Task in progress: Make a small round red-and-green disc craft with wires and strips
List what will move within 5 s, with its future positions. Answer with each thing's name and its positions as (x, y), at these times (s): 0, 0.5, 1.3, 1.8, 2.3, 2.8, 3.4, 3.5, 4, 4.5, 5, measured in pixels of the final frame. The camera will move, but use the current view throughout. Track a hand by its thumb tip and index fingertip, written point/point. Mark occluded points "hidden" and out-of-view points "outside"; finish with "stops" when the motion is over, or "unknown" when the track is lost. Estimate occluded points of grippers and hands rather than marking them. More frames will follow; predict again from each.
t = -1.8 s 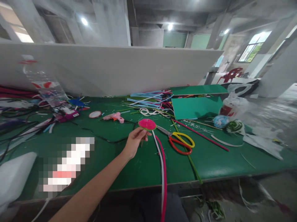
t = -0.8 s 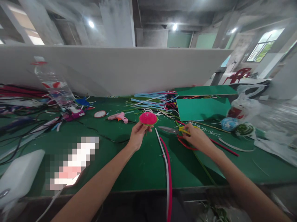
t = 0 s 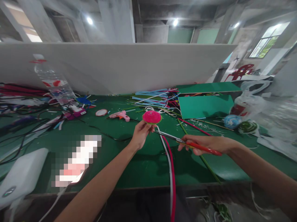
red-and-green disc craft on a stick: (152, 117) (156, 120) (159, 122) (158, 122) (159, 121) (154, 119) (159, 124) stops
scissors with red and yellow handles: (188, 143) (179, 137) (179, 136) (179, 138) (178, 137) (192, 125) (186, 138) (185, 137) (185, 136) (185, 135) (187, 138)
left hand: (152, 123)/(153, 122) (156, 126)/(155, 128) (157, 128)/(157, 129) (157, 128)/(157, 129) (158, 127)/(158, 130) (155, 125)/(157, 127) (159, 131)/(159, 133) stops
right hand: (192, 152)/(181, 149) (178, 145)/(173, 143) (177, 146)/(175, 141) (172, 144)/(179, 145) (170, 143)/(179, 143) (195, 135)/(185, 135) (188, 151)/(186, 142) (186, 150)/(185, 142) (185, 148)/(186, 140) (185, 148)/(186, 140) (182, 144)/(190, 143)

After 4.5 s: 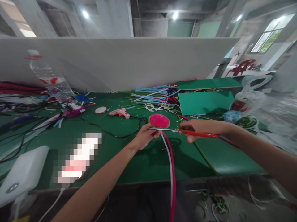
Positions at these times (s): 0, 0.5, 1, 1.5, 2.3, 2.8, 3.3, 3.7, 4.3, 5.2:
red-and-green disc craft on a stick: (159, 121) (160, 122) (161, 124) (157, 121) (164, 125) (159, 124) (158, 127) (158, 126) (158, 124) (156, 119)
scissors with red and yellow handles: (185, 131) (187, 134) (187, 134) (188, 142) (192, 131) stops
left hand: (160, 129)/(160, 131) (160, 128)/(160, 130) (162, 131)/(160, 132) (158, 125)/(158, 127) (162, 130)/(160, 131) (160, 128)/(160, 132) (158, 129)/(162, 131) (159, 129)/(161, 131) (158, 127)/(158, 128) (154, 123)/(154, 120)
right hand: (185, 144)/(186, 136) (182, 140)/(190, 139) (185, 134)/(188, 136) (187, 148)/(193, 142) (172, 114)/(165, 113) (158, 116)/(152, 118) (158, 118)/(151, 120) (158, 118)/(152, 116) (159, 117)/(152, 115) (163, 114)/(160, 115)

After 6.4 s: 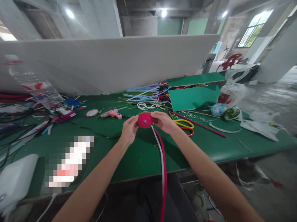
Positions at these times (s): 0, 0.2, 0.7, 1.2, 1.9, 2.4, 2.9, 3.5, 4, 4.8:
red-and-green disc craft on a stick: (145, 120) (146, 120) (141, 120) (144, 119) (145, 119) (146, 119) (147, 122) (144, 121) (136, 123) (142, 122)
left hand: (139, 116)/(139, 117) (139, 116)/(141, 117) (134, 115)/(137, 116) (138, 116)/(139, 119) (140, 117)/(140, 115) (140, 117)/(140, 116) (143, 118)/(144, 119) (139, 116)/(139, 117) (131, 113)/(141, 114) (140, 116)/(139, 112)
right hand: (150, 114)/(151, 115) (151, 113)/(151, 114) (147, 117)/(148, 116) (152, 111)/(151, 112) (154, 109)/(151, 110) (155, 109)/(155, 111) (148, 116)/(148, 118) (147, 117)/(149, 119) (139, 127)/(139, 129) (150, 116)/(152, 125)

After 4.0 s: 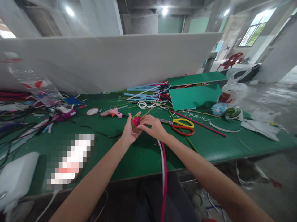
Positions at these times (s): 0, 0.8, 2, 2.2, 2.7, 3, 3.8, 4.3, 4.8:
red-and-green disc craft on a stick: (136, 121) (143, 121) (144, 118) (144, 118) (143, 117) (142, 117) (146, 118) (145, 124) (145, 128)
left hand: (132, 111)/(141, 113) (141, 115)/(140, 110) (146, 120)/(145, 118) (146, 120)/(144, 117) (145, 118)/(144, 117) (145, 118)/(144, 118) (144, 117)/(143, 122) (145, 119)/(146, 117) (144, 120)/(145, 122)
right hand: (140, 126)/(140, 127) (151, 115)/(153, 124) (148, 123)/(150, 126) (148, 122)/(150, 125) (147, 123)/(148, 125) (147, 123)/(148, 125) (148, 118)/(151, 121) (150, 121)/(147, 122) (150, 122)/(150, 127)

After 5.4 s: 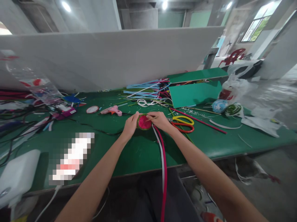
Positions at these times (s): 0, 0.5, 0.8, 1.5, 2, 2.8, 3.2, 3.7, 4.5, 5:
red-and-green disc craft on a stick: (144, 122) (145, 121) (144, 121) (143, 112) (143, 112) (145, 114) (144, 113) (147, 119) (145, 115) (145, 115)
left hand: (140, 112)/(145, 116) (143, 114)/(146, 115) (142, 114)/(145, 118) (140, 113)/(140, 109) (140, 114)/(139, 112) (141, 115)/(140, 110) (141, 114)/(139, 110) (141, 115)/(142, 116) (139, 113)/(139, 113) (141, 113)/(142, 115)
right hand: (148, 116)/(146, 120) (148, 114)/(145, 115) (147, 115)/(146, 117) (153, 110)/(149, 108) (149, 114)/(152, 116) (150, 113)/(151, 114) (150, 113)/(151, 114) (151, 113)/(151, 115) (150, 114)/(151, 115) (151, 113)/(150, 113)

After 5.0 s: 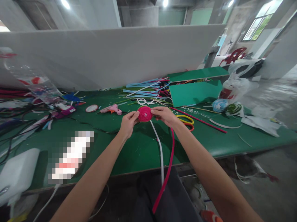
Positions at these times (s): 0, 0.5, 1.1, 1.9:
left hand: (140, 112)/(141, 114) (140, 112)/(141, 113) (139, 112)/(141, 114) (132, 107)/(144, 110)

